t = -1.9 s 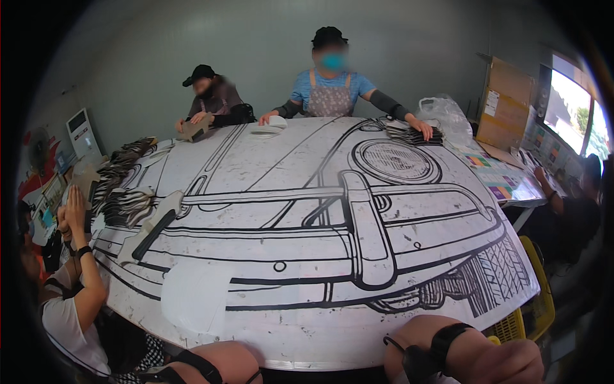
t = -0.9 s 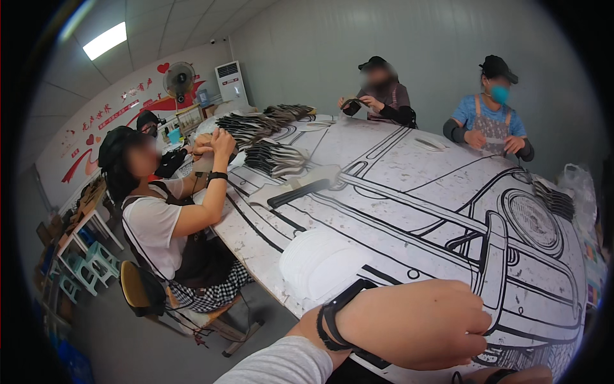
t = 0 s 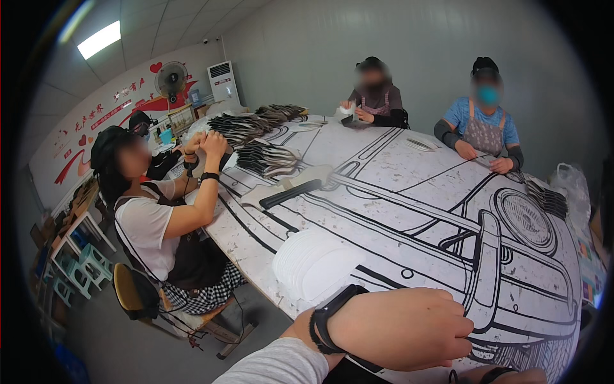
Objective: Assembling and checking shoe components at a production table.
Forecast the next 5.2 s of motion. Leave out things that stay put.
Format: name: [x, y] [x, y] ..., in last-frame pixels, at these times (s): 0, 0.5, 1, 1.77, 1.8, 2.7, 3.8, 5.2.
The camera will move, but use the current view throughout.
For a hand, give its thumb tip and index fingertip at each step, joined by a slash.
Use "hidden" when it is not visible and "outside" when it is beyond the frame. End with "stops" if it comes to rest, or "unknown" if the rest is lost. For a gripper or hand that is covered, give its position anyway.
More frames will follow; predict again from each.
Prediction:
beige shoe upper with black padded collar: hidden hidden hidden [464, 273] [464, 273] [465, 266] [482, 271] [438, 344]
left hand: [446, 365]/[443, 352] [442, 366]/[442, 352] [445, 367]/[441, 353] [440, 361]/[452, 354] [440, 361]/[452, 354] [464, 303]/[465, 295] [474, 257]/[483, 222] [356, 277]/[354, 256]

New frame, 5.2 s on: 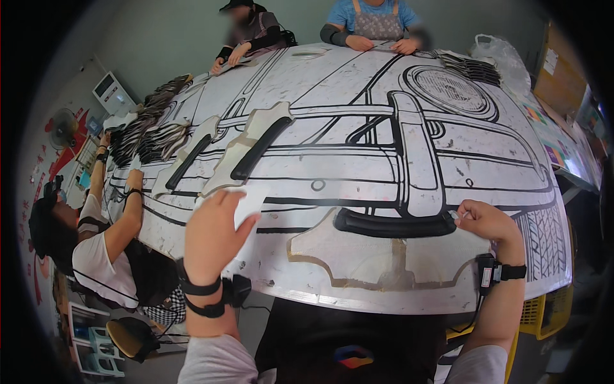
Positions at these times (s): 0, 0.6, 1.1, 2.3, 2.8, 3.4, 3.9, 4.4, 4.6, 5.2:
beige shoe upper with black padded collar: [249, 149] [249, 149] [254, 134] [426, 117] [426, 117] [426, 117] [426, 117] [426, 117] [426, 117] hidden
beige shoe upper with black padded collar: hidden hidden hidden [186, 125] [239, 142] [290, 69] [304, 74] stops
white half-oval heel stiffener: hidden hidden hidden hidden hidden hidden [222, 212] [238, 214] [211, 211] [375, 280]
left hand: [256, 215]/[243, 195] [245, 236]/[226, 214] [263, 156]/[255, 153] [171, 118]/[166, 109] [220, 106]/[228, 101] [272, 126]/[261, 116] [263, 234]/[250, 202] [240, 235]/[220, 209] [193, 233]/[185, 221] [329, 290]/[313, 267]
right hand: [456, 224]/[461, 222] [455, 230]/[462, 228] [457, 225]/[462, 221] [455, 228]/[461, 226] [454, 227]/[460, 226] [449, 227]/[455, 226] [452, 229]/[459, 227] [442, 242]/[446, 227] [462, 248]/[468, 217] [412, 298]/[436, 276]

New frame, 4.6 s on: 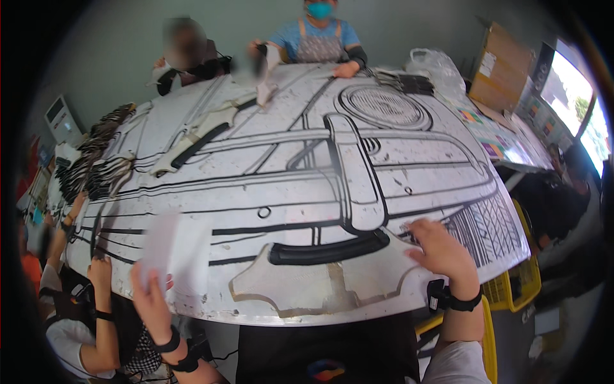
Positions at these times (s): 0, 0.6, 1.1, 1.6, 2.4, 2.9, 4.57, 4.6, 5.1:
white half-oval heel stiffener: [165, 248] [334, 293] [337, 289] stops
left hand: [151, 272]/[141, 260] [292, 310]/[272, 291] [292, 310]/[283, 287] [298, 305]/[301, 289] [299, 306]/[301, 291] [302, 308]/[309, 292] [300, 305]/[298, 289] [300, 305]/[299, 289] [293, 315]/[289, 296]
right hand: [411, 250]/[411, 221] [373, 303]/[390, 279] [362, 301]/[385, 297] [372, 298]/[390, 306] [362, 297]/[383, 295] [364, 299]/[377, 312] [362, 301]/[375, 300] [361, 301]/[373, 299] [306, 301]/[295, 280]

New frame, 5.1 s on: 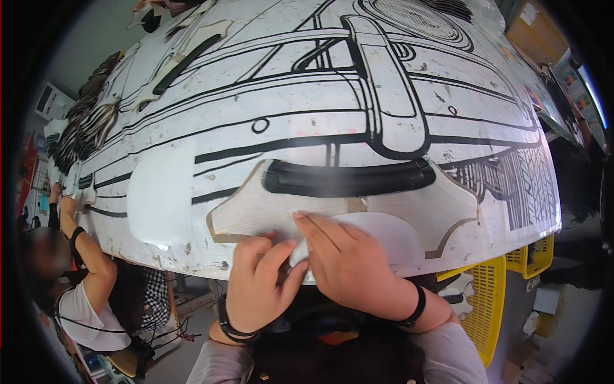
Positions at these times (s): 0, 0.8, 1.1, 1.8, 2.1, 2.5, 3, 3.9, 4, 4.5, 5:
beige shoe upper with black padded collar: [347, 204] [347, 204] [347, 204] [344, 205] [342, 205] [345, 215] [345, 213] [341, 205] [338, 205] [366, 122] hidden
white half-oval heel stiffener: [363, 242] [359, 245] [359, 245] [358, 242] [356, 243] [354, 256] [351, 253] [345, 243] [344, 243] [349, 153] hidden
left hand: [299, 267]/[292, 244] [282, 271]/[277, 270] [280, 274]/[278, 268] [391, 275]/[405, 231] [399, 272]/[414, 224] [395, 271]/[394, 240] [395, 262]/[391, 237] [352, 291]/[349, 258] [351, 291]/[347, 258] [344, 349]/[338, 311] unknown
right hand: [316, 250]/[301, 222] [306, 248]/[311, 235] [306, 255]/[310, 240] [443, 254]/[437, 235] [429, 263]/[428, 255] [423, 271]/[427, 272] [422, 270]/[426, 273] [390, 273]/[384, 247] [384, 244]/[378, 214] [429, 152]/[427, 126] [512, 3]/outside

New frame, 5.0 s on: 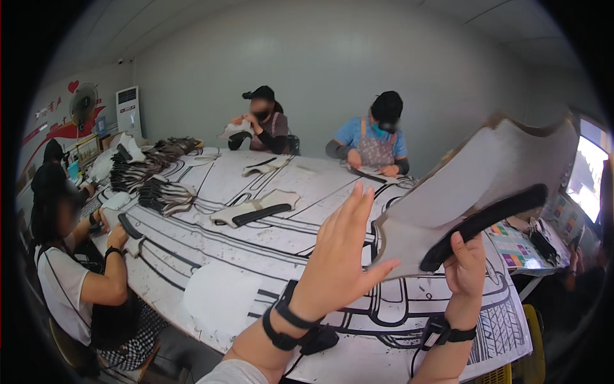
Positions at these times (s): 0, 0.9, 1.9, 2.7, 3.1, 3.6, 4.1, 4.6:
beige shoe upper with black padded collar: [470, 197] [361, 243] [367, 223] [397, 233] [395, 237] [393, 248] [375, 236] [387, 236]
left hand: [391, 255]/[374, 192] [353, 253]/[362, 229] [347, 243]/[355, 217] [367, 259]/[368, 261] [375, 256]/[373, 261] [375, 266]/[367, 271] [341, 257]/[335, 253] [364, 244]/[363, 238]
right hand: [454, 234]/[460, 213] [399, 272]/[400, 238] [373, 256]/[381, 255] [389, 264]/[396, 264] [389, 263]/[396, 269] [374, 271]/[381, 271] [384, 259]/[388, 256] [411, 248]/[409, 236]

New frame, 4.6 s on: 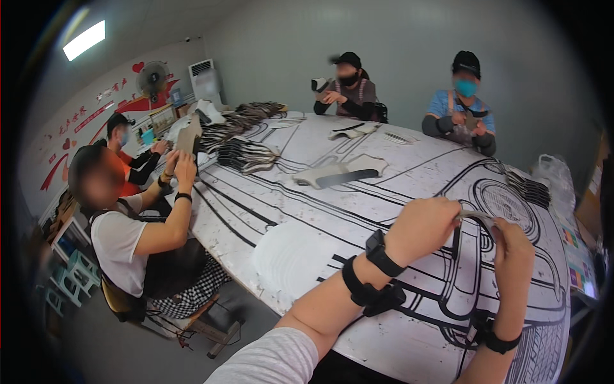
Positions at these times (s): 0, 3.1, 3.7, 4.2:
left hand: [452, 221]/[451, 215] [161, 289]/[155, 269] outside outside

